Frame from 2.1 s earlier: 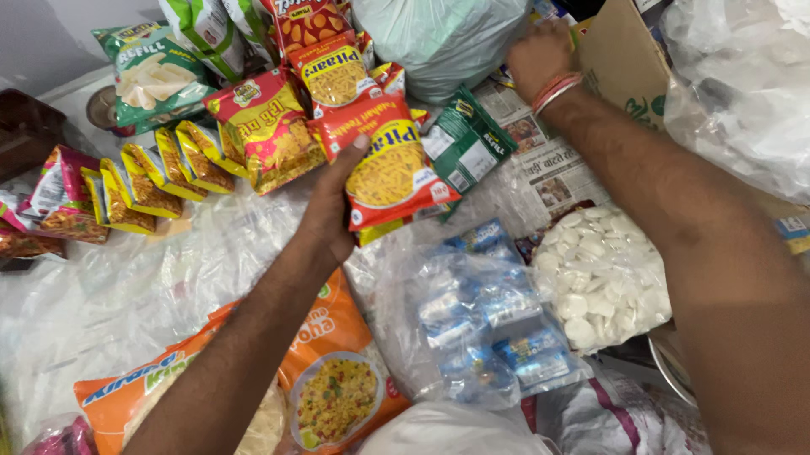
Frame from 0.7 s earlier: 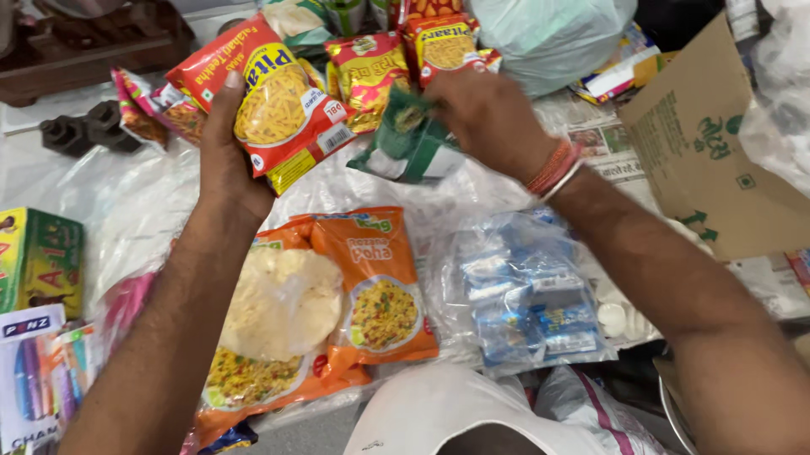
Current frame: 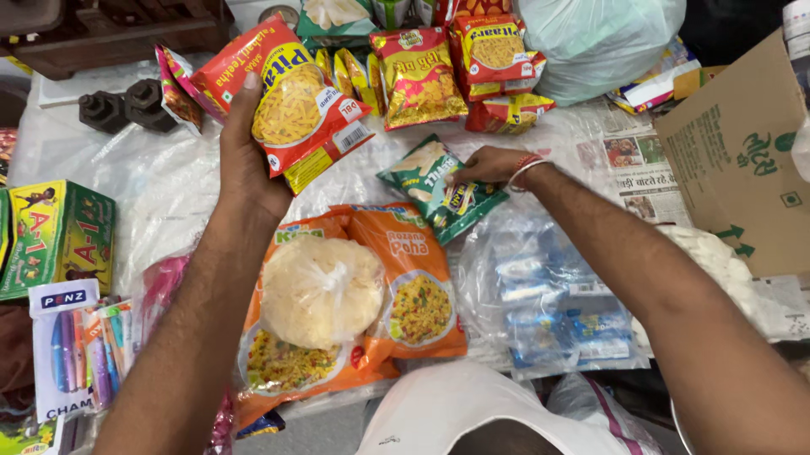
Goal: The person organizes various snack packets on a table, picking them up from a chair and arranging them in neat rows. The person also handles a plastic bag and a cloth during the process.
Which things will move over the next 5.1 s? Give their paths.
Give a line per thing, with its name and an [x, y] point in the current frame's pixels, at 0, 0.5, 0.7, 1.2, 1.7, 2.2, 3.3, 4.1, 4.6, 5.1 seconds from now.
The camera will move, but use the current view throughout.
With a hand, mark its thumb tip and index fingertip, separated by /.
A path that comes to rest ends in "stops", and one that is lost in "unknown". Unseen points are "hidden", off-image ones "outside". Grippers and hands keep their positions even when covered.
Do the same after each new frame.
red and yellow Pitaara snack packets: [286, 106] [294, 115] [313, 149] [269, 79] [272, 20] [254, 60] [257, 73] [262, 79] [425, 97] outside
dark green Refill snack packet: [440, 187] [423, 139] [431, 130] [341, 54] outside outside outside outside outside outside
left hand: [250, 81]/[282, 71] [253, 96]/[305, 89] [285, 118]/[327, 121] [219, 63]/[273, 56] [225, 4]/outside [216, 39]/[245, 35] [218, 52]/[252, 54] [226, 54]/[259, 58] [416, 71]/[413, 59] [559, 13]/[522, 8]
right hand: [448, 181]/[462, 187] [441, 144]/[425, 120] [430, 110]/[417, 93] [392, 55]/[408, 46] [318, 14]/[312, 24] [334, 1]/outside outside [312, 34]/[300, 8] [459, 65]/[419, 81] outside

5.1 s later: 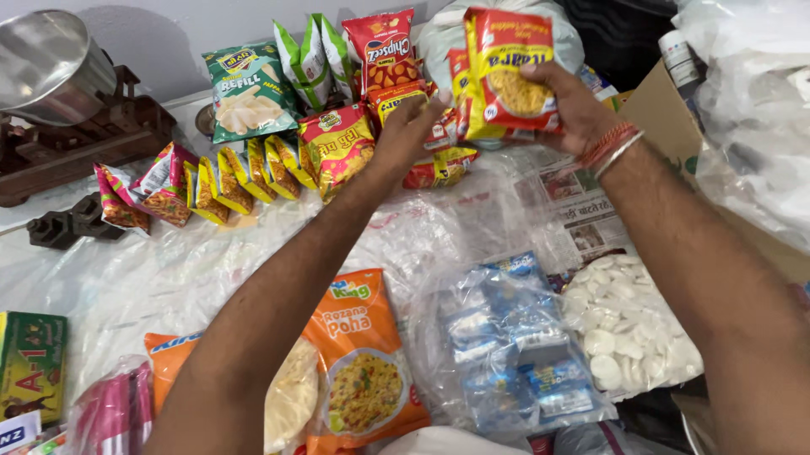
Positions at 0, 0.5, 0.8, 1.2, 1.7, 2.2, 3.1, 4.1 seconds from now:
red and yellow Pitaara snack packets: [509, 76] [450, 78] [446, 81] [445, 80] [444, 81] [444, 82] [446, 94] [466, 96]
left hand: [446, 103]/[425, 96] [427, 151]/[413, 103] [436, 148]/[406, 99] [434, 140]/[393, 96] [426, 131]/[392, 97] [425, 139]/[392, 107] [415, 166]/[399, 114] [323, 228]/[313, 180]
right hand: [526, 69]/[502, 76] [468, 58]/[466, 76] [460, 61]/[479, 26] [421, 76]/[441, 37] [444, 61]/[452, 25] [419, 79]/[426, 55] [449, 123]/[464, 78] [466, 160]/[491, 119]

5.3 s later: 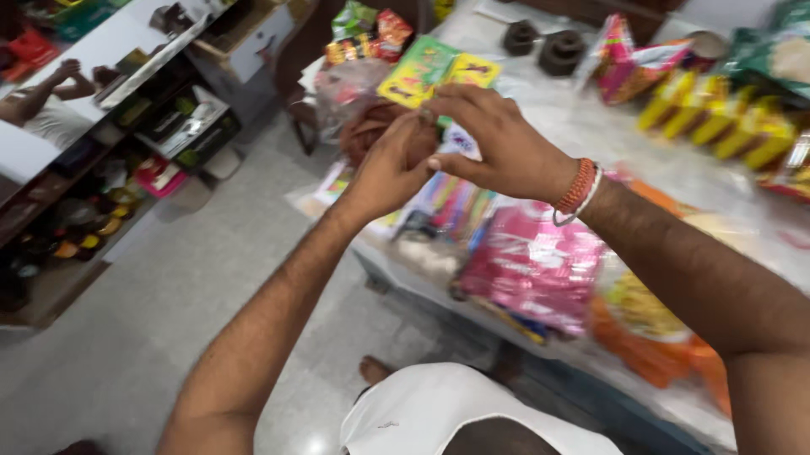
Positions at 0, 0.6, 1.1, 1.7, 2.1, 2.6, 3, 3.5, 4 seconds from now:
clear plastic bag: [347, 91] [347, 91] [347, 91] [344, 64] [365, 89] [350, 35] [349, 7] outside outside
strip of red bhujia packets: hidden [372, 104] [372, 104] [372, 104] [372, 104] [362, 77] [365, 53] [388, 98] [382, 101]
left hand: [436, 161]/[429, 113] [227, 135]/[227, 113] [234, 83]/[240, 72] [309, 86]/[312, 80] [332, 109]/[343, 96] [337, 19]/outside outside outside outside
right hand: [435, 167]/[426, 100] [211, 129]/[194, 106] [218, 67]/[228, 56] [312, 65]/[329, 70] [357, 106]/[371, 109] [359, 50]/[365, 47] [396, 27]/[397, 19] [367, 60]/[368, 61] [371, 60]/[371, 59]

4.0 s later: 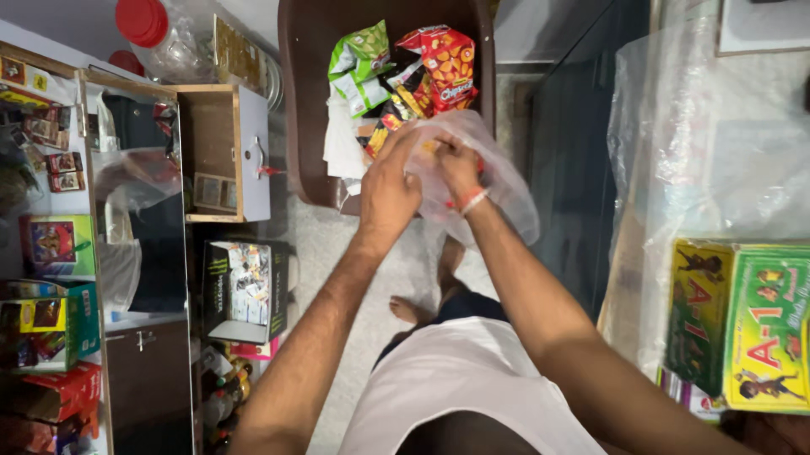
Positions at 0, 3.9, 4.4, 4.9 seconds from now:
clear plastic bag: [466, 174] outside stops

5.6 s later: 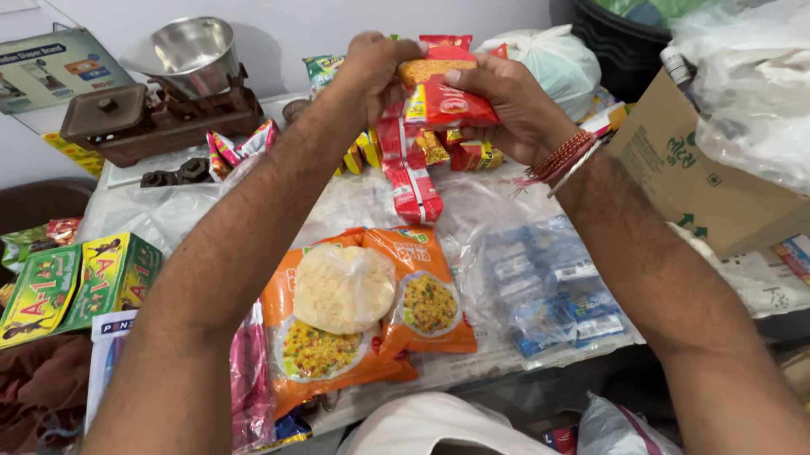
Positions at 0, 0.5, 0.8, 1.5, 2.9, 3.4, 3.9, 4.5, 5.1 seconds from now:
strip of red bhujia packets: [430, 114] [437, 133] [434, 153] [429, 146] [441, 176] [447, 169] [434, 160] [446, 146] [450, 159]
left hand: [421, 44]/[405, 49] [438, 93]/[438, 86] [433, 137]/[419, 93] [422, 105]/[419, 94] [416, 130]/[416, 138] unknown
right hand: [454, 73]/[445, 69] [461, 114]/[462, 75] [470, 118]/[469, 102] [451, 129]/[458, 98] [461, 139]/[461, 147] [464, 146]/[470, 152] [468, 167]/[469, 155] [481, 126]/[475, 123] [483, 106]/[488, 114]

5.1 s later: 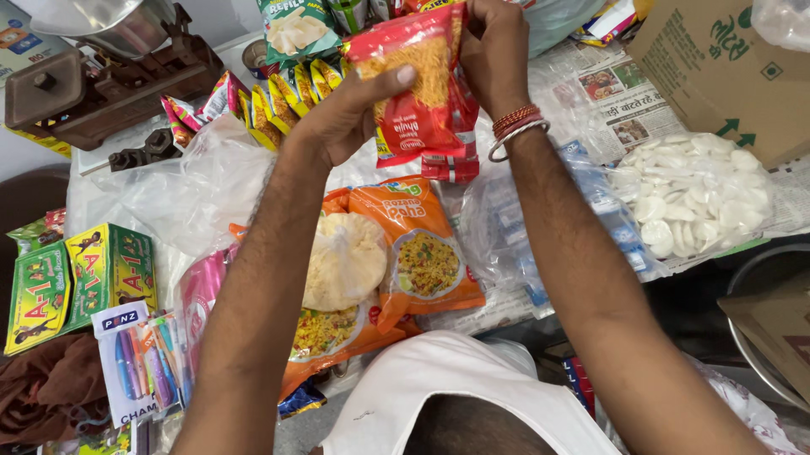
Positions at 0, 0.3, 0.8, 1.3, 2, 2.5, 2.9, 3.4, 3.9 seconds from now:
strip of red bhujia packets: [415, 95] [415, 92] [415, 90] [420, 90] [405, 66] [355, 26] [334, 19] [369, 52] [372, 57]
left hand: [402, 71]/[419, 54] [409, 55]/[424, 44] [399, 17]/[424, 26] [414, 32]/[433, 41] [356, 3]/[385, 7] outside outside outside/[362, 2] outside
right hand: [451, 17]/[459, 27] [448, 26]/[449, 23] [418, 56]/[425, 20] [437, 50]/[428, 45] [465, 55]/[469, 31] [423, 98]/[439, 51] [451, 70]/[445, 54] [425, 103]/[414, 86] [415, 116]/[425, 67]

